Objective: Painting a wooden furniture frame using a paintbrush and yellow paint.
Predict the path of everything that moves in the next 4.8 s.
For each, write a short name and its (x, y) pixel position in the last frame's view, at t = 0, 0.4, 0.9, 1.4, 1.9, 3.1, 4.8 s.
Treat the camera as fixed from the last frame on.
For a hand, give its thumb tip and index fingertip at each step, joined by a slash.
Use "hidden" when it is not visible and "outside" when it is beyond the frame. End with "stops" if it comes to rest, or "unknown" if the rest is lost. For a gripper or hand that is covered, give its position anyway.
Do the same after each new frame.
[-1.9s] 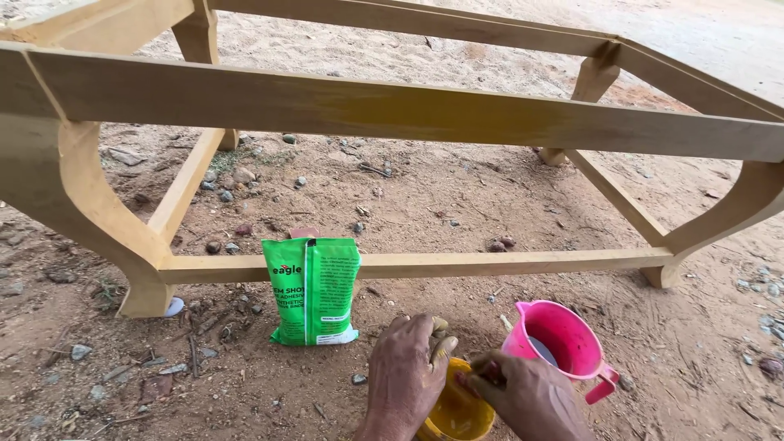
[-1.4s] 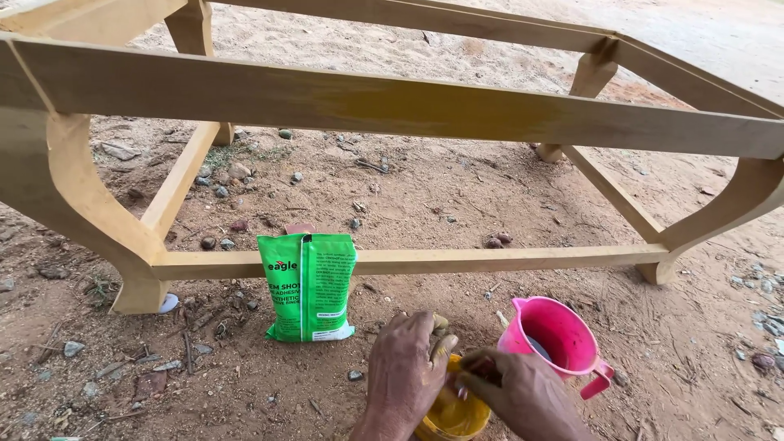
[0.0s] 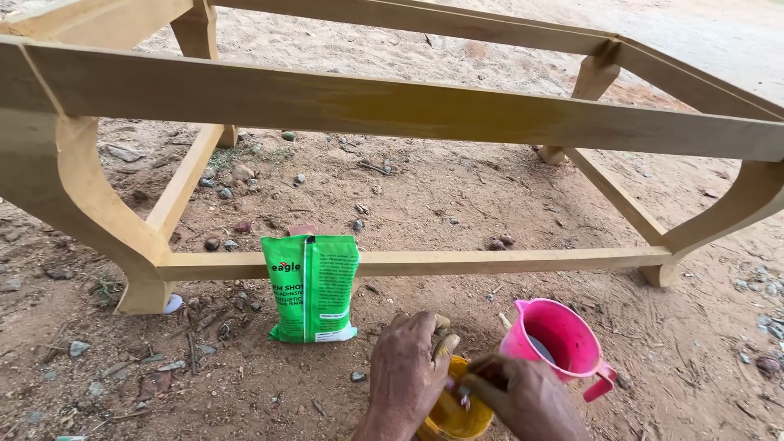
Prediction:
paintbrush with dark red handle: (466, 387) (479, 385) (467, 382) (470, 391) (516, 350) (487, 375) hidden
right hand: (470, 391)/(476, 389) (476, 380)/(479, 373) (467, 385)/(470, 377) (474, 387)/(482, 374) (535, 344)/(538, 337) (480, 374)/(484, 362) unknown

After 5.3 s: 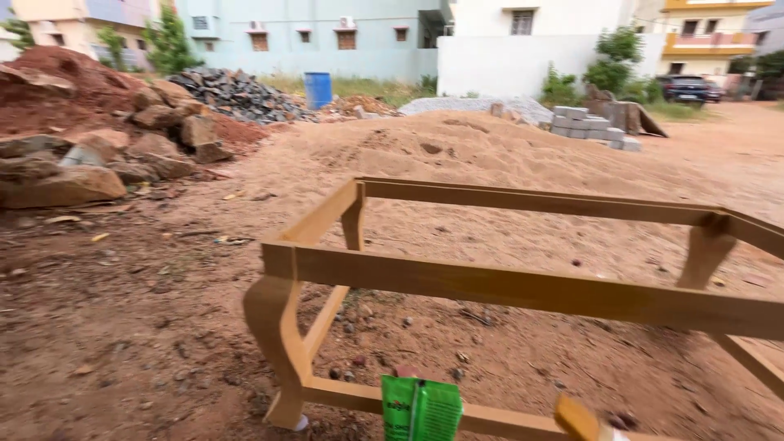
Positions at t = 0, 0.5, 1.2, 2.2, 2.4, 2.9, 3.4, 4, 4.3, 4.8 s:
paintbrush with dark red handle: hidden (402, 279) (293, 275) (289, 291) (301, 292) (318, 295) (323, 282) (317, 269) (318, 297) (274, 292)

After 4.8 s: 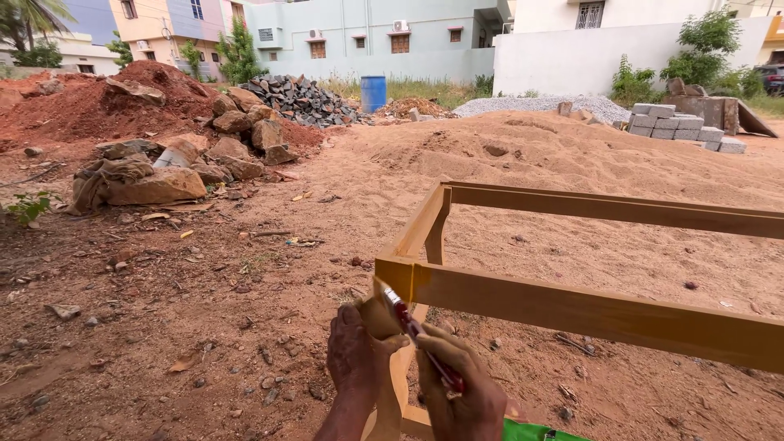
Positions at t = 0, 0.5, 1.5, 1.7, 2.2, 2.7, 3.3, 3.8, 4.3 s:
paintbrush with dark red handle: (410, 325) (445, 322) (606, 348) (496, 329) (550, 341) (598, 352) (479, 342) (578, 363) (667, 383)
left hand: (409, 343)/(357, 304) (409, 343)/(356, 304) (416, 348)/(365, 321) (417, 348)/(365, 322) (420, 347)/(366, 316) (417, 345)/(369, 318) (418, 347)/(366, 304) (421, 349)/(367, 315) (416, 349)/(366, 322)
right hand: (423, 357)/(425, 342) (455, 356)/(459, 341) (579, 392)/(588, 362) (477, 370)/(482, 347) unknown

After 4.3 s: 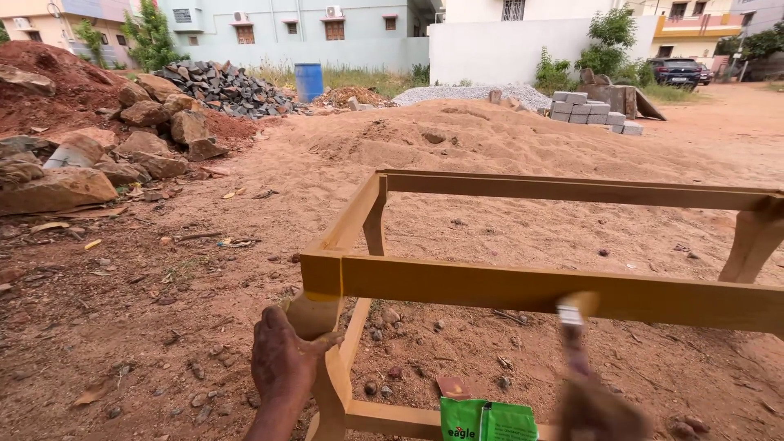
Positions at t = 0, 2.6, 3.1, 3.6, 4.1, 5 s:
paintbrush with dark red handle: (573, 343) (531, 328) (343, 327) (385, 340) (422, 352) (350, 311)
left hand: (343, 341)/(287, 320) (343, 341)/(285, 317) (325, 334)/(295, 312) (348, 340)/(292, 314) (341, 340)/(284, 310) (340, 339)/(281, 304)
right hand: (537, 401)/(537, 390) (490, 399)/(501, 385) (353, 406)/(356, 382) unknown

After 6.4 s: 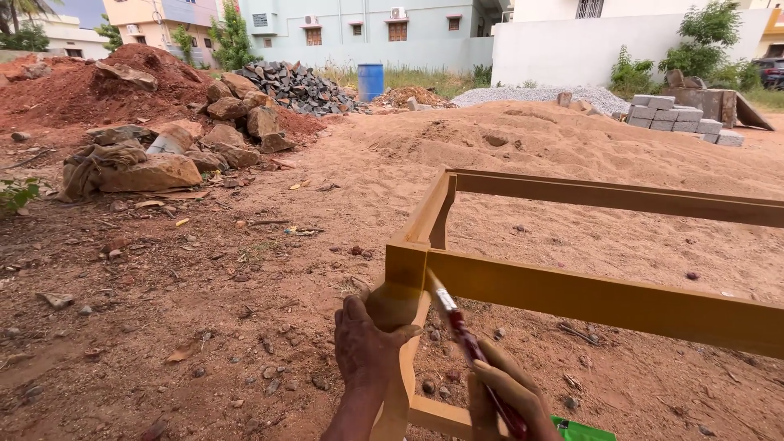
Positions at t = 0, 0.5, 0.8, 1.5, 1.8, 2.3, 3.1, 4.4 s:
paintbrush with dark red handle: (459, 328) (460, 335) (433, 333) (460, 335) (437, 354) (465, 339) (472, 350) (486, 342)
left hand: (422, 333)/(364, 292) (424, 332)/(367, 291) (423, 331)/(367, 292) (400, 343)/(361, 296) (374, 334)/(356, 300) (366, 332)/(354, 298) stops
right hand: (459, 373)/(466, 362) (460, 369)/(464, 355) (452, 377)/(456, 364) (465, 366)/(469, 359) (451, 394)/(452, 391) (478, 377)/(480, 371) (491, 401)/(492, 400) (498, 379)/(496, 372)

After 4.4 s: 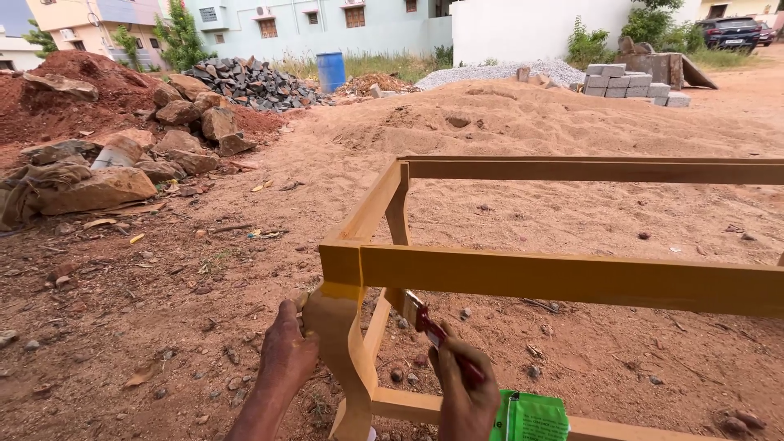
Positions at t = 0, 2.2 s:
paintbrush with dark red handle: (430, 326) outside
left hand: (311, 333)/(299, 297) outside
right hand: (443, 359)/(440, 354) outside

